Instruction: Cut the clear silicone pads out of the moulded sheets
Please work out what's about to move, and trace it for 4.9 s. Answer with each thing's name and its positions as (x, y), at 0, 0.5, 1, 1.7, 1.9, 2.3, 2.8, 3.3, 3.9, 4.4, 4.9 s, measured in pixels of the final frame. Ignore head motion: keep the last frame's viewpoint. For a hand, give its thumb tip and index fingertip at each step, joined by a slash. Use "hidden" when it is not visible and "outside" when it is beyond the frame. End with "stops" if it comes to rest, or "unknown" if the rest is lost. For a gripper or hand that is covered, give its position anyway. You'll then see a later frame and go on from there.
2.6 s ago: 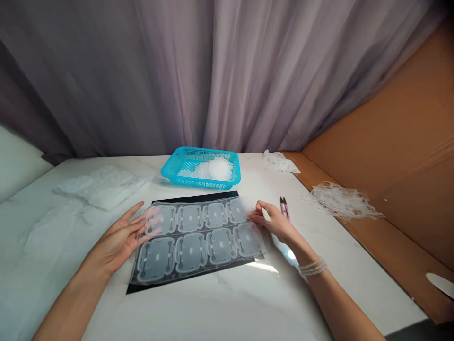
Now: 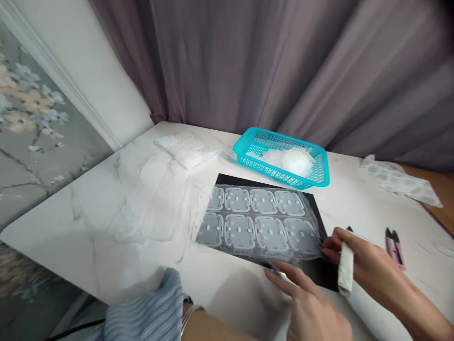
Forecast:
clear moulded silicone sheet: (253, 219) (252, 218) (254, 218) (255, 224) (249, 225) (242, 222) (239, 223) (240, 222) (239, 216) (255, 225) (252, 222)
white-handled craft knife: (346, 265) (364, 252) (450, 255) (354, 231) (331, 213) (313, 213) (304, 211) (296, 227) (294, 225) (425, 232) (346, 248)
clear silicone pad: (291, 203) (296, 203) (297, 204) (302, 215) (295, 208) (284, 203) (280, 202) (280, 202) (285, 201) (332, 206) (293, 234)
clear silicone pad: (303, 236) (307, 235) (308, 237) (309, 259) (301, 252) hidden hidden hidden hidden (302, 242) (302, 242)
clear silicone pad: (272, 234) (273, 232) (272, 233) (274, 252) (274, 254) (273, 250) stops
left hand: (314, 316)/(318, 296) (296, 263)/(296, 255) (298, 263)/(302, 267) (283, 233)/(285, 212) (278, 230)/(276, 208) (272, 230)/(274, 209) (271, 230)/(272, 209) (269, 229)/(273, 208) (268, 228)/(273, 208) (284, 214)/(284, 213) (306, 226)/(296, 232)
right hand: (326, 248)/(341, 254) (343, 225)/(355, 242) (383, 216)/(354, 213) (313, 212)/(301, 213) (295, 201)/(287, 203) (283, 203)/(276, 205) (278, 203)/(272, 203) (278, 209)/(269, 207) (287, 210)/(277, 198) (370, 210)/(351, 201) (302, 213)/(331, 228)

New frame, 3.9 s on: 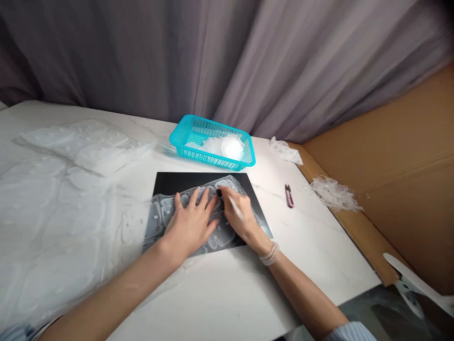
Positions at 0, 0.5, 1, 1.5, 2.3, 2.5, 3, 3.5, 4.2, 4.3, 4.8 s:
clear moulded silicone sheet: (186, 216) (203, 221) (200, 220) (200, 220) (200, 220) (200, 220) (200, 220) (200, 220) (194, 222) stops
white-handled craft knife: (235, 206) (300, 186) (268, 212) (269, 217) (283, 210) (285, 210) (279, 205) (251, 134) (275, 222) (271, 222) (264, 228)
clear silicone pad: (226, 188) (257, 183) (235, 216) (235, 216) (230, 205) (231, 206) (230, 207) (236, 145) hidden hidden hidden
left hand: (215, 216)/(217, 196) (226, 201)/(226, 198) (243, 205)/(237, 212) (241, 205)/(238, 204) (225, 193)/(231, 186) (223, 193)/(231, 185) (216, 187)/(232, 186) (225, 194)/(230, 186) (231, 247)/(238, 235) stops
right hand: (228, 195)/(219, 186) (277, 180)/(266, 176) (239, 195)/(258, 200) (239, 197)/(258, 204) (247, 194)/(263, 201) (247, 194)/(265, 201) (245, 195)/(262, 201) (245, 130)/(257, 137) (247, 219)/(241, 220) (246, 218)/(240, 223) (242, 224)/(237, 227)

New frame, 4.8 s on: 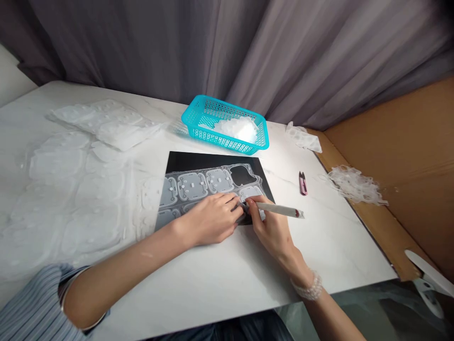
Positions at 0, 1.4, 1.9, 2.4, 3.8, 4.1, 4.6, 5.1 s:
white-handled craft knife: (274, 208) (374, 228) (318, 227) (314, 227) (282, 243) (311, 233) (325, 220) (299, 139)
clear silicone pad: (250, 196) (299, 206) (245, 218) (235, 199) (240, 198) (255, 194) (263, 190) (272, 116)
left hand: (238, 225)/(246, 217) (253, 215)/(253, 209) (266, 207)/(266, 202) (248, 188)/(250, 184) (232, 177)/(251, 176) (248, 185)/(252, 181) (254, 194)/(259, 187) (253, 191)/(251, 180)
right hand: (251, 203)/(246, 207) (342, 205)/(334, 199) (283, 196)/(295, 212) (281, 197)/(298, 210) (247, 217)/(269, 224) (269, 192)/(290, 213) (281, 184)/(297, 201) (276, 113)/(289, 128)

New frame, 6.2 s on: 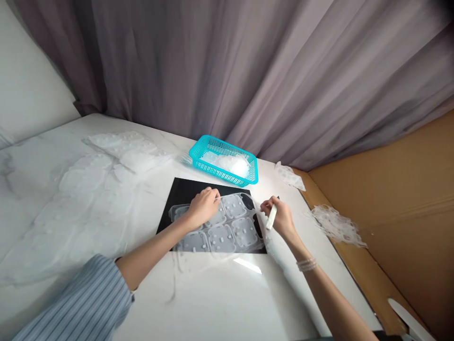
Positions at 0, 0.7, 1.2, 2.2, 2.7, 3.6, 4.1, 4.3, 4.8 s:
clear moulded silicone sheet: (216, 227) (207, 229) (206, 229) (208, 227) (213, 225) (216, 228) stops
white-handled craft knife: (272, 216) (251, 206) (246, 204) (239, 218) (296, 203) (264, 218) (272, 228) (275, 229) (273, 225)
clear silicone pad: (233, 206) (226, 201) (226, 200) (229, 200) (257, 197) (226, 211) (230, 211) stops
left hand: (216, 199)/(217, 201) (215, 222)/(224, 210) (215, 222)/(224, 211) (214, 223)/(223, 210) (231, 205)/(235, 209) (231, 201)/(230, 199) (229, 200)/(234, 196) (229, 201)/(236, 195) (225, 200)/(236, 195)
right hand: (261, 206)/(271, 209) (229, 200)/(225, 202) (226, 201)/(222, 205) (230, 206)/(222, 199) (277, 195)/(269, 193) (250, 203)/(259, 211) (244, 207)/(258, 214) stops

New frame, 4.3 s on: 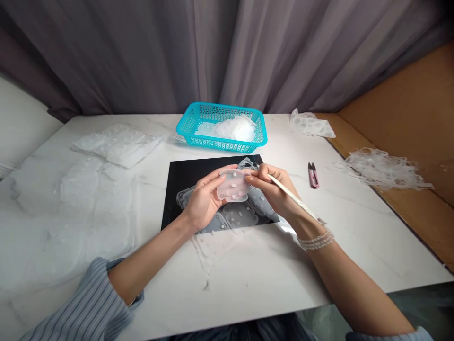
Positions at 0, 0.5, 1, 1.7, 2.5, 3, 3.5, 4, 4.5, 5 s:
clear moulded silicone sheet: (221, 207) (221, 207) (221, 207) (221, 207) (218, 212) (215, 206) (214, 205) (214, 206) (211, 206) (217, 205)
white-handled craft knife: (292, 196) (289, 191) (279, 212) (304, 180) (296, 197) (292, 206) (284, 210) (281, 225) (295, 222) (380, 201)
clear silicone pad: (233, 186) (234, 186) (234, 180) (243, 179) hidden hidden hidden hidden hidden hidden
clear silicone pad: (260, 202) (260, 202) hidden hidden (258, 204) (252, 196) (251, 195) (251, 195) (252, 196) (291, 187)
left hand: (227, 175)/(236, 165) (223, 174)/(237, 165) (215, 166)/(229, 166) (231, 176)/(235, 178) (235, 199)/(243, 195) (235, 212)/(243, 197) (233, 212)/(244, 200) (234, 216)/(248, 205) (229, 216)/(249, 204) (256, 205)/(263, 201)
right hand: (247, 177)/(269, 183) (249, 175)/(268, 182) (244, 183)/(260, 195) (257, 171)/(275, 179) (260, 112)/(255, 125) (257, 201)/(254, 200) (254, 204)/(250, 205) (254, 207)/(245, 205) (264, 203)/(253, 195) (325, 189)/(312, 183)

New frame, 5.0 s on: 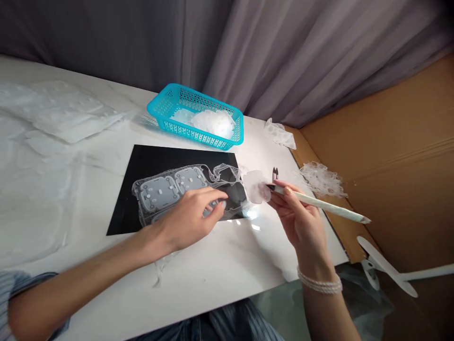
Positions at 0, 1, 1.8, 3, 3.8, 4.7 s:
white-handled craft knife: (319, 204) (262, 204) (256, 225) (288, 227) (253, 232) (288, 203)
clear silicone pad: (257, 187) (207, 198) (212, 202) (221, 196) (223, 186) (232, 195)
left hand: (224, 201)/(230, 198) (212, 184)/(215, 184) (226, 199)/(222, 184) (228, 189)/(229, 179) (214, 180)/(219, 169) (220, 184)/(219, 197)
right hand: (283, 191)/(274, 185) (240, 181)/(255, 190) (226, 194)/(245, 205) (239, 193)/(264, 205) (227, 205)/(241, 222) (245, 181)/(264, 194)

